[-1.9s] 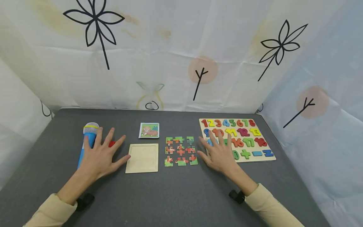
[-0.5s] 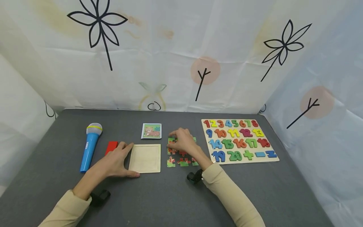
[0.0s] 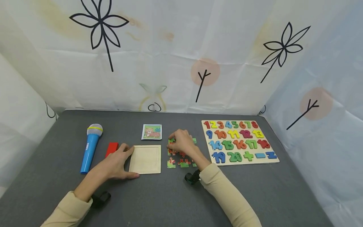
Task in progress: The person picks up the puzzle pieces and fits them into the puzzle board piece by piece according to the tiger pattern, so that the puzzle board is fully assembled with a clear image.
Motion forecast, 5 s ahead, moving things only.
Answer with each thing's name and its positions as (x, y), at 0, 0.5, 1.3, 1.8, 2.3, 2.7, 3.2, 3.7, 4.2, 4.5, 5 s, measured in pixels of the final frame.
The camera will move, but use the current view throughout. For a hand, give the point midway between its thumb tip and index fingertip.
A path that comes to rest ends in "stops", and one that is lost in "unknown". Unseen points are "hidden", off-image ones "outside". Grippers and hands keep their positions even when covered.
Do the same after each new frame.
green and orange corner jigsaw piece: (171, 141) (171, 141) (169, 140) (162, 142) (149, 145) (140, 149) stops
right hand: (166, 143) (166, 142) (162, 140) (156, 143) (141, 147) (133, 151) (133, 152) (138, 153) (137, 152) (136, 152) (140, 148)

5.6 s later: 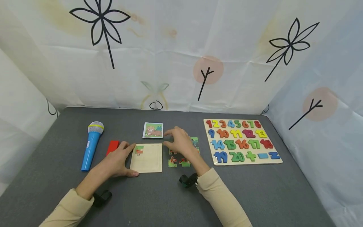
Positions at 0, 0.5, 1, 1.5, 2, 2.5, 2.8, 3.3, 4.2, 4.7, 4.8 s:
green edge jigsaw piece: (183, 140) (183, 140) (183, 139) (183, 140) (183, 140) (183, 139) (183, 139) (180, 138) (165, 142) (151, 146) (150, 147)
right hand: (162, 140) (174, 139) (178, 140) (179, 141) (179, 140) (178, 140) (177, 140) (175, 139) (158, 143) (145, 147) (143, 148)

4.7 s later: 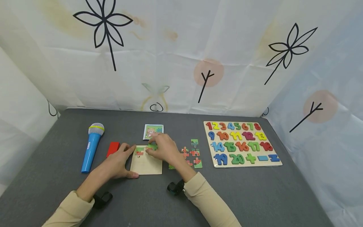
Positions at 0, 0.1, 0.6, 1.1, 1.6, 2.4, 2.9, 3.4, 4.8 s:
right hand: (146, 148) (144, 149) (140, 151) (140, 151) (141, 151) (142, 152) (142, 152) (149, 147) (188, 144)

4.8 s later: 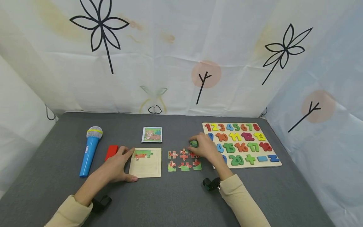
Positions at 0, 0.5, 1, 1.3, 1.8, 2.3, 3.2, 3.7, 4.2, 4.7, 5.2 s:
green and teal corner jigsaw piece: (193, 144) (193, 143) (193, 143) (190, 142) (174, 145) (157, 150) (155, 153) stops
right hand: (187, 146) (187, 145) (187, 144) (184, 142) (167, 146) (150, 152) (150, 154) (150, 155) (152, 153) (161, 154) (165, 156)

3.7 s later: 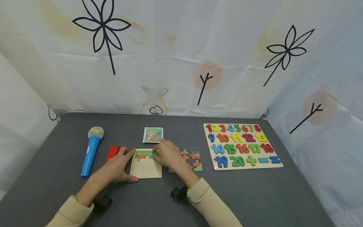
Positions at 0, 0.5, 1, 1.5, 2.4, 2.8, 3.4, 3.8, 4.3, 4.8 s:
tiger face edge jigsaw piece: (173, 156) (173, 156) (173, 156) (173, 155) (173, 155) (173, 155) (171, 154) (166, 154) (154, 155) (141, 159)
right hand: (151, 156) (153, 154) (162, 155) (166, 157) (166, 157) (166, 157) (165, 156) (160, 155) (148, 158) (137, 163)

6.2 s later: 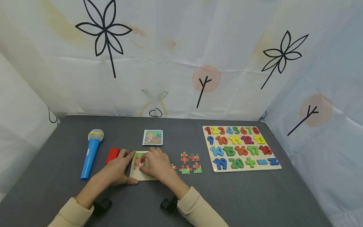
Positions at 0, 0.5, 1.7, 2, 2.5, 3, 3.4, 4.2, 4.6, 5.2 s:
right hand: (139, 166) (138, 165) (147, 160) (156, 158) (171, 155) (176, 157) stops

